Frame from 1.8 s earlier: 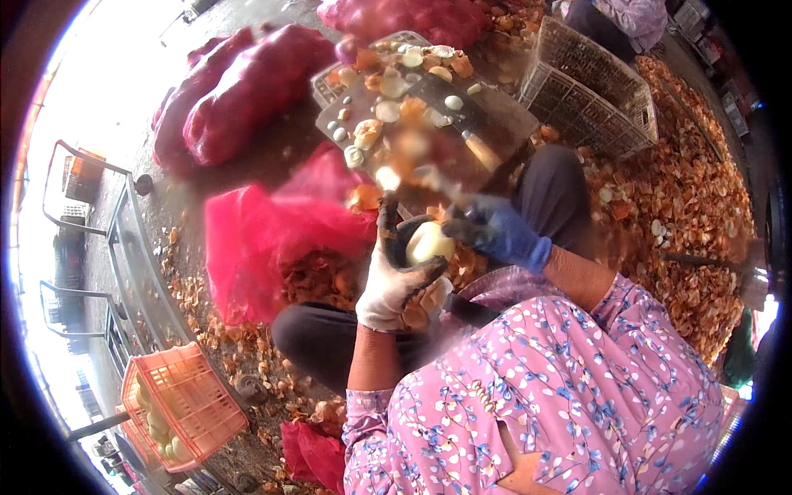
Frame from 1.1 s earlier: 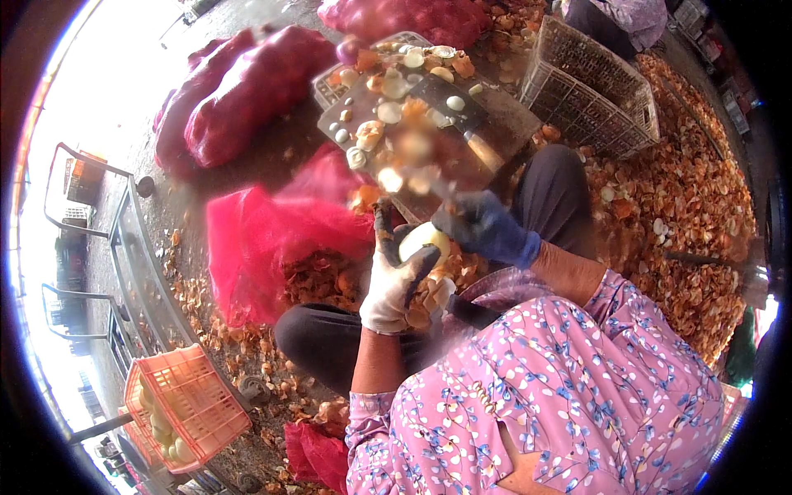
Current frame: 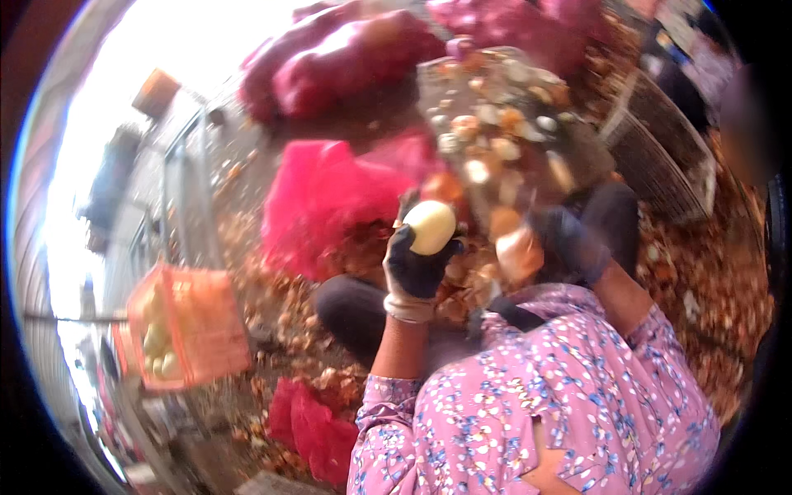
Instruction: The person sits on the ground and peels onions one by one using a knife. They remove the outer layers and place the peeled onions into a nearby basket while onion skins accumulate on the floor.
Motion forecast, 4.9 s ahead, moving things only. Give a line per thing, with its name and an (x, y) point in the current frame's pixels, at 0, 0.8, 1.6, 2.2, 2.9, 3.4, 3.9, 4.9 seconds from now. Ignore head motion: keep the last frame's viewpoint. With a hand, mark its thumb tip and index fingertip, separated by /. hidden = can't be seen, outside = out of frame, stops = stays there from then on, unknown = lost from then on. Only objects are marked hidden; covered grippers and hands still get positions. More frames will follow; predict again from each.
cleaver with wooden handle: (546, 145) (546, 145) (548, 125) (563, 155) (497, 208) (487, 200) (474, 193) (500, 191)
small paring knife: (532, 208) (551, 173) (542, 164) (534, 157) stops
yellow-brown onion: hidden hidden hidden (430, 234) (457, 210) (466, 206) (465, 207) (465, 215)
left hand: (398, 231)/(416, 193) (281, 227)/(289, 220) (438, 297)/(418, 277) (425, 226)/(422, 213) (472, 220)/(453, 197) (468, 213)/(465, 205) (473, 217)/(466, 207) (472, 226)/(452, 208)
right hand: (542, 219)/(535, 221) (556, 184)/(552, 166) (570, 169)/(572, 132) (554, 187)/(562, 159) (517, 244)/(520, 217) (515, 241)/(520, 219) (503, 229)/(509, 215) (518, 226)/(521, 223)

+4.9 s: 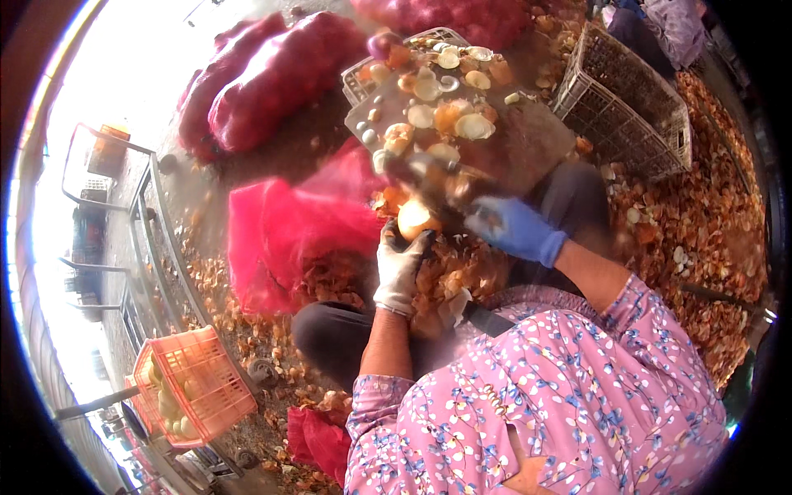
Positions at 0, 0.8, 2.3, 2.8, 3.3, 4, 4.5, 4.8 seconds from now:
cleaver with wooden handle: (439, 198) (468, 250) (468, 247) (447, 202) (459, 181) (473, 179) (453, 178) (448, 181)
yellow-brown onion: (417, 219) (423, 232) (430, 235) (423, 229) hidden hidden hidden (435, 154)
orange-brown onion: hidden hidden hidden hidden hidden hidden (374, 264) (411, 218)
left hand: (426, 230)/(403, 213) (435, 248)/(411, 230) (443, 242)/(426, 226) (441, 226)/(422, 219) (366, 263)/(361, 264) (359, 251)/(350, 236) (381, 253)/(382, 248) (429, 224)/(408, 202)
right hand: (470, 224)/(474, 217) (516, 282)/(519, 262) (512, 280)/(517, 257) (484, 228)/(486, 213) (488, 215)/(489, 201) (502, 215)/(499, 211) (480, 208)/(477, 201) (485, 219)/(483, 203)

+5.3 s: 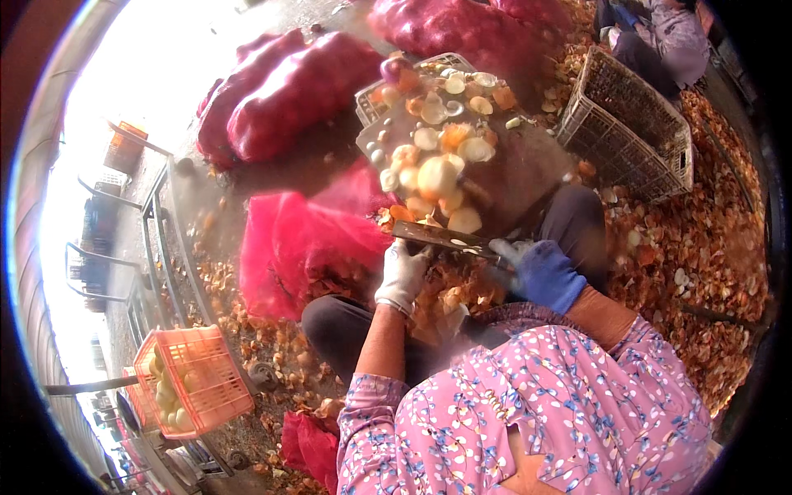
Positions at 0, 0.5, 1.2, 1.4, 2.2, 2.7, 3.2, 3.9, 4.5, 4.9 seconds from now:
cleaver with wooden handle: (452, 241) (437, 232) (455, 246) (454, 252) (454, 228) (453, 206) (474, 219) (481, 191) (489, 194) (454, 192)
orange-brown onion: (417, 243) (423, 234) (437, 245) (434, 251) (439, 239) (441, 248) (434, 195) stops
left hand: (434, 244)/(423, 238) (441, 243)/(422, 226) (450, 248)/(437, 235) (451, 252)/(444, 242) (449, 248)/(438, 231) (447, 258)/(434, 241) (390, 250)/(399, 253) (396, 278)/(374, 260) (410, 277)/(405, 275) (399, 277)/(392, 262)
right hand: (493, 271)/(496, 247) (474, 258)/(482, 244) (497, 274)/(498, 252) (498, 279)/(499, 260) (484, 258)/(486, 246) (483, 236)/(489, 233) (480, 244)/(480, 227) (499, 231)/(499, 222) (505, 233)/(505, 227) (478, 227)/(480, 221)

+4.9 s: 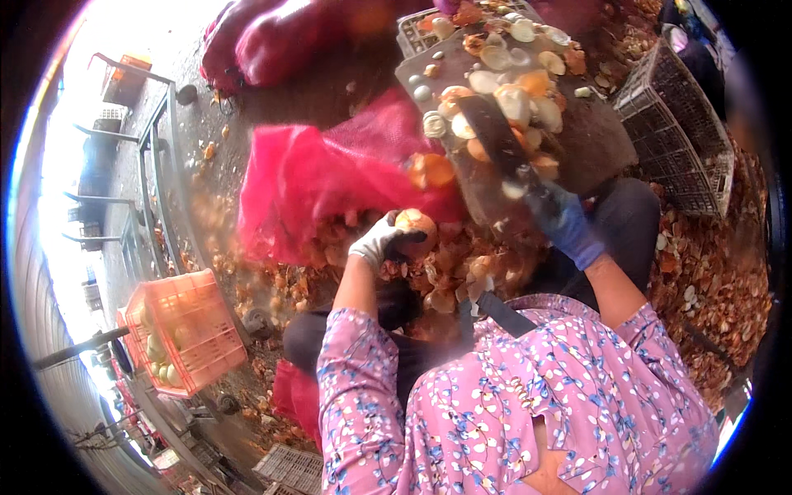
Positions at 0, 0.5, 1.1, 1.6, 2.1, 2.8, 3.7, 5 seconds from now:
cleaver with wooden handle: (505, 151) (516, 212) (518, 216) (482, 193) (515, 190) (509, 195) (482, 193) (559, 158)
large golden onion: (415, 233) (439, 201) (443, 194) (451, 196) (480, 198) (477, 209) (468, 217) (471, 204)
left hand: (421, 233)/(413, 213) (463, 210)/(437, 181) (459, 200)/(426, 171) (476, 206)/(437, 174) (492, 220)/(448, 169) (497, 225)/(472, 190) (485, 234)/(469, 196) (486, 213)/(453, 181)
right hand: (528, 198)/(529, 190) (528, 244)/(531, 218) (546, 257)/(554, 235) (507, 227)/(517, 214) (534, 226)/(541, 213) (526, 238)/(532, 215) (495, 236)/(502, 217) (577, 195)/(564, 181)

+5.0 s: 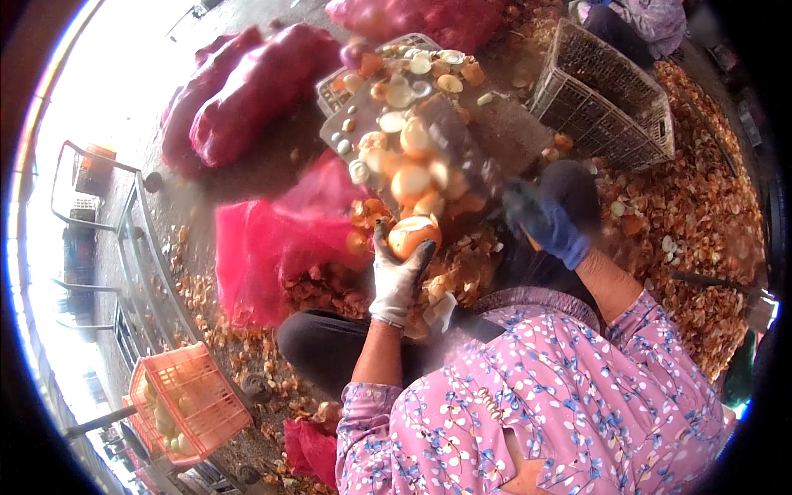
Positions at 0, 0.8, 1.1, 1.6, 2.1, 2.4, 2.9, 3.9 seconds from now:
cleaver with wooden handle: (476, 171) (481, 113) (487, 128) stops
small paring knife: hidden hidden hidden (452, 218) (448, 217) (448, 220) (460, 233) (454, 195)
large golden onion: (415, 238) (422, 228) (419, 223) (413, 226) (413, 231) (418, 232) (421, 235) (426, 216)
left hand: (429, 243)/(394, 220) (431, 224)/(404, 211) (426, 221)/(405, 205) (424, 227)/(399, 209) (422, 232)/(401, 214) (429, 235)/(404, 217) (432, 238)/(407, 216) (435, 215)/(412, 202)
right hand: (511, 199)/(498, 190) (466, 152)/(458, 122) (490, 147)/(487, 144) (467, 235)/(465, 235) (459, 233)/(453, 230) (456, 230)/(465, 233) (465, 244)/(473, 245) (464, 204)/(472, 205)

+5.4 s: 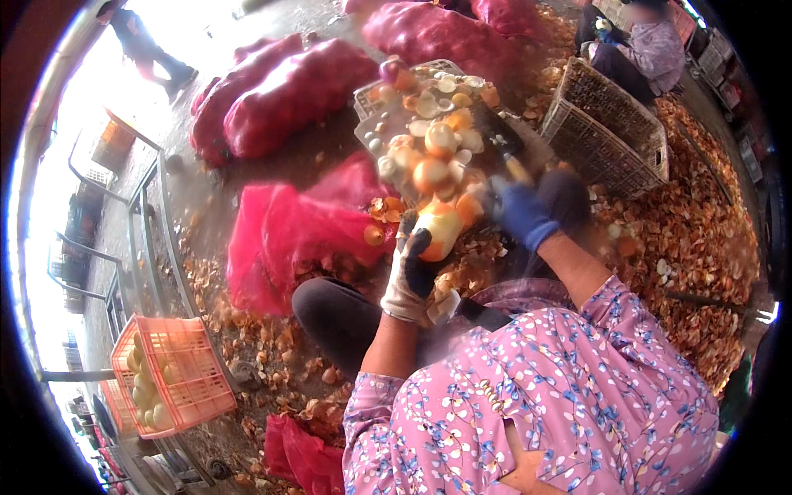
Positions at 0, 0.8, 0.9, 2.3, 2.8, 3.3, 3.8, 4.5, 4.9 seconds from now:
small paring knife: (485, 198) (472, 207) (472, 206) (504, 159) (508, 150) (556, 122) (474, 250) (485, 238) (473, 220)
large golden onion: (437, 231) (434, 233) (433, 234) (454, 248) (456, 252) (435, 249) (433, 251) (452, 266) (460, 263)
left hand: (421, 233)/(420, 209) (438, 236)/(414, 227) (437, 237)/(414, 228) (443, 253)/(441, 208) (445, 254)/(443, 210) (431, 273)/(406, 205) (447, 276)/(395, 209) (462, 292)/(427, 219) (476, 290)/(425, 222)
right hand: (481, 192)/(488, 187) (473, 218)/(478, 229) (473, 218)/(476, 229) (491, 175)/(478, 176) (504, 168)/(493, 157) (543, 158)/(532, 138) (487, 259)/(482, 241) (494, 252)/(494, 265) (473, 246)/(483, 245)

